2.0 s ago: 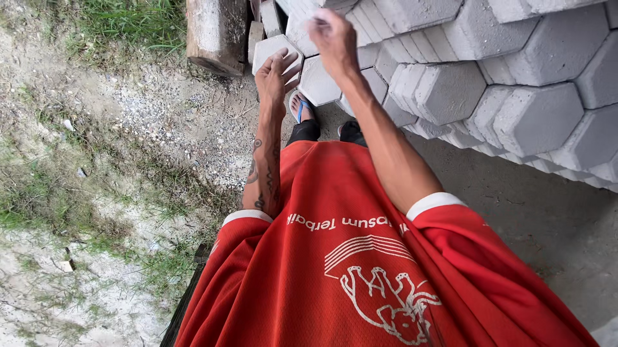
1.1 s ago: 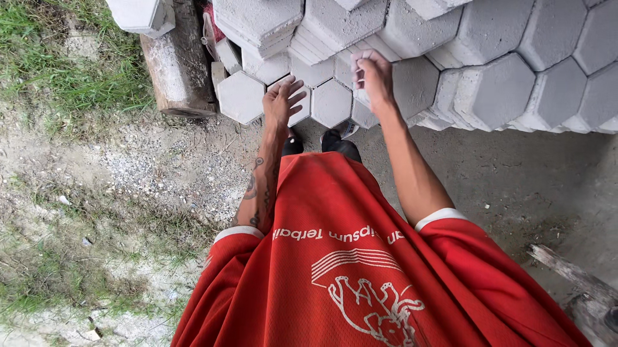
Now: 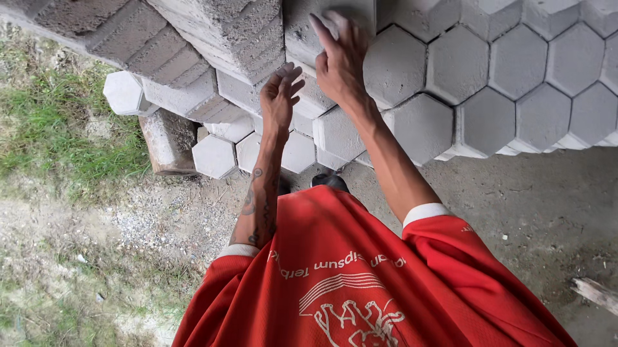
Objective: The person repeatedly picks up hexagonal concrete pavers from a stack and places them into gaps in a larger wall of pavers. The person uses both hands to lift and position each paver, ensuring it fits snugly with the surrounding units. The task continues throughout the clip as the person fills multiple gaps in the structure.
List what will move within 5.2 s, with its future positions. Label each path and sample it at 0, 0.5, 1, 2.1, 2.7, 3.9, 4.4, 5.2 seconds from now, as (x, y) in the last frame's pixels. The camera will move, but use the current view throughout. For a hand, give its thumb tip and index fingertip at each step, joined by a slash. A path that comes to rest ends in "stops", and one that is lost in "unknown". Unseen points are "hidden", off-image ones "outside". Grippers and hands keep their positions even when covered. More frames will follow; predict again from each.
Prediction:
gray hexagonal concrete paver: (328, 21) (321, 18) (329, 21) (349, 38) (366, 153) (357, 128) (361, 128) (376, 117)
left hand: (289, 78)/(296, 71) (271, 93)/(277, 90) (275, 96)/(283, 91) (315, 72)/(302, 53) (341, 159)/(328, 139) (326, 137)/(326, 145) (330, 136)/(325, 134) (309, 97)/(309, 84)
right hand: (332, 61)/(313, 20) (330, 34)/(321, 43) (373, 18)/outside (382, 34)/(392, 17) (379, 175)/(393, 162) (375, 151)/(370, 154) (372, 152)/(370, 156) (363, 45)/(379, 37)

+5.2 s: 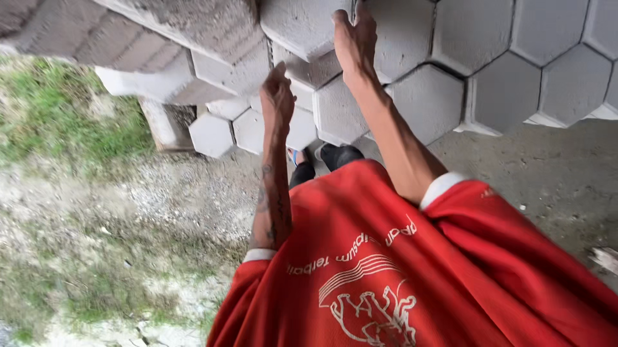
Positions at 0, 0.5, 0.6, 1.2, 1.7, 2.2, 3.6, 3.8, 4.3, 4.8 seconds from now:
gray hexagonal concrete paver: (304, 21) (313, 23) (310, 24) (342, 83) (362, 149) (352, 131) (359, 109) stops
smooth gray hexagonal concrete paver: (427, 101) (427, 101) (427, 101) (427, 101) (427, 101) (427, 101) (431, 109) (436, 108) (442, 100) (447, 106)
left hand: (281, 83)/(284, 66) (291, 77)/(301, 87) (291, 81)/(281, 75) (298, 98)/(292, 82) (328, 149)/(320, 133) (325, 138)/(309, 117) (354, 138)/(356, 110) (418, 147)/(403, 150) (418, 134)/(417, 139) (435, 138)/(424, 145)
right hand: (340, 17)/(363, 3) (362, 27)/(371, 5) outside (385, 93)/(392, 75) (396, 169)/(399, 159) (379, 158)/(386, 152) (440, 149)/(437, 148) (451, 138)/(442, 137) (462, 127)/(452, 134) (462, 134)/(451, 133)

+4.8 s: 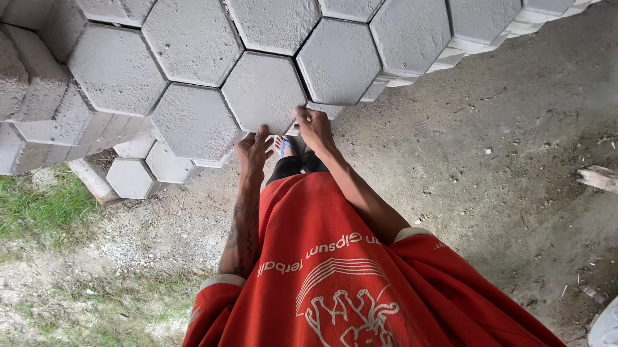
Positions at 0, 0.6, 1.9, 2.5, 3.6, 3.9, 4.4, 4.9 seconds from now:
smooth gray hexagonal concrete paver: (264, 93) (261, 96) (245, 105) stops
gray hexagonal concrete pavers: hidden hidden hidden hidden outside outside (138, 196) (176, 132)
left hand: (264, 129)/(269, 137) (259, 132)/(264, 135) outside outside outside outside (130, 202)/(131, 189) (164, 134)/(163, 124)
right hand: (299, 115)/(298, 116) (296, 121)/(299, 121) outside outside outside outside (168, 205)/(188, 196) (201, 143)/(214, 135)

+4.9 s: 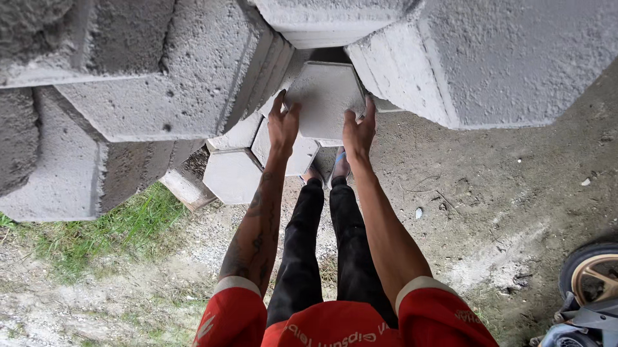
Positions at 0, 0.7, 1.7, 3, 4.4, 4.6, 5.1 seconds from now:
gray hexagonal concrete pavers: (325, 101) (320, 90) stops
left hand: (298, 108)/(287, 92) (285, 114)/(288, 112) (294, 182)/(299, 175) unknown
right hand: (352, 115)/(367, 98) (350, 102)/(356, 104) (330, 169)/(326, 161) unknown

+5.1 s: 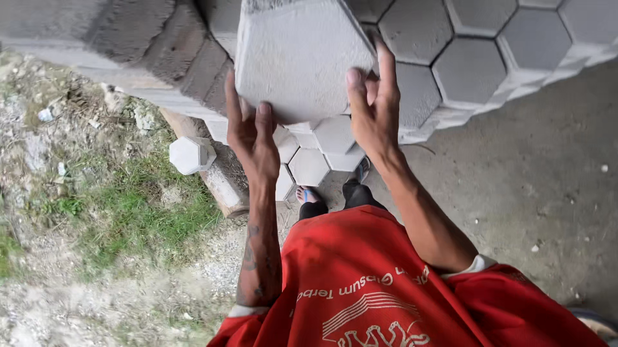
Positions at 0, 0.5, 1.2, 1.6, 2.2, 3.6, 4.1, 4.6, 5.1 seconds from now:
gray hexagonal concrete pavers: (304, 60) (341, 157) (337, 137) stops
gray hexagonal concrete pavers: hidden hidden hidden hidden hidden outside outside (274, 12) (275, 4)
left hand: (263, 109)/(231, 82) (318, 168)/(309, 157) (324, 147)/(316, 133) (321, 149)/(323, 144) (321, 167)/(319, 165) (270, 62)/(231, 47) (258, 52)/(219, 48) (265, 68)/(224, 60) (269, 55)/(221, 48)
right hand: (355, 77)/(369, 41) (362, 170)/(372, 161) (351, 152)/(361, 141) (351, 148)/(352, 147) (348, 159)/(351, 158) outside outside outside outside

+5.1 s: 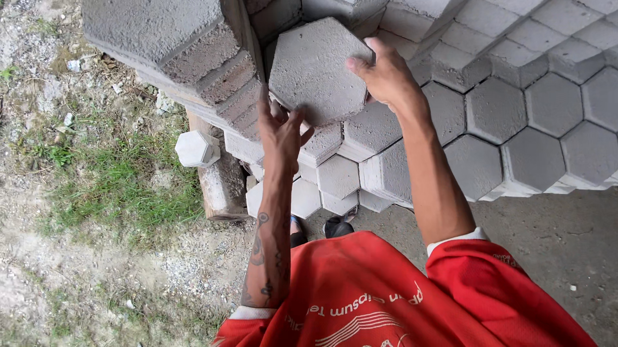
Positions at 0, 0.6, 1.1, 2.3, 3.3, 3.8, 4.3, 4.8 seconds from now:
gray hexagonal concrete pavers: (321, 71) (326, 135) (335, 206) (344, 171) (343, 176) stops
gray hexagonal concrete paver: hidden hidden hidden hidden hidden (309, 76) (322, 62) (317, 86)
left hand: (301, 111)/(262, 90) (283, 163)/(271, 136) (308, 207)/(307, 196) (329, 190)/(335, 177) (323, 192)/(332, 182) (300, 219)/(303, 209) (273, 170)/(279, 165) (297, 120)/(279, 114)
right hand: (349, 64)/(368, 43) (355, 155)/(380, 133) (346, 221)/(360, 216) (341, 198)/(342, 181) (337, 203)/(341, 187) (334, 201)/(334, 198) (328, 94)/(351, 86) (362, 88)/(376, 72)

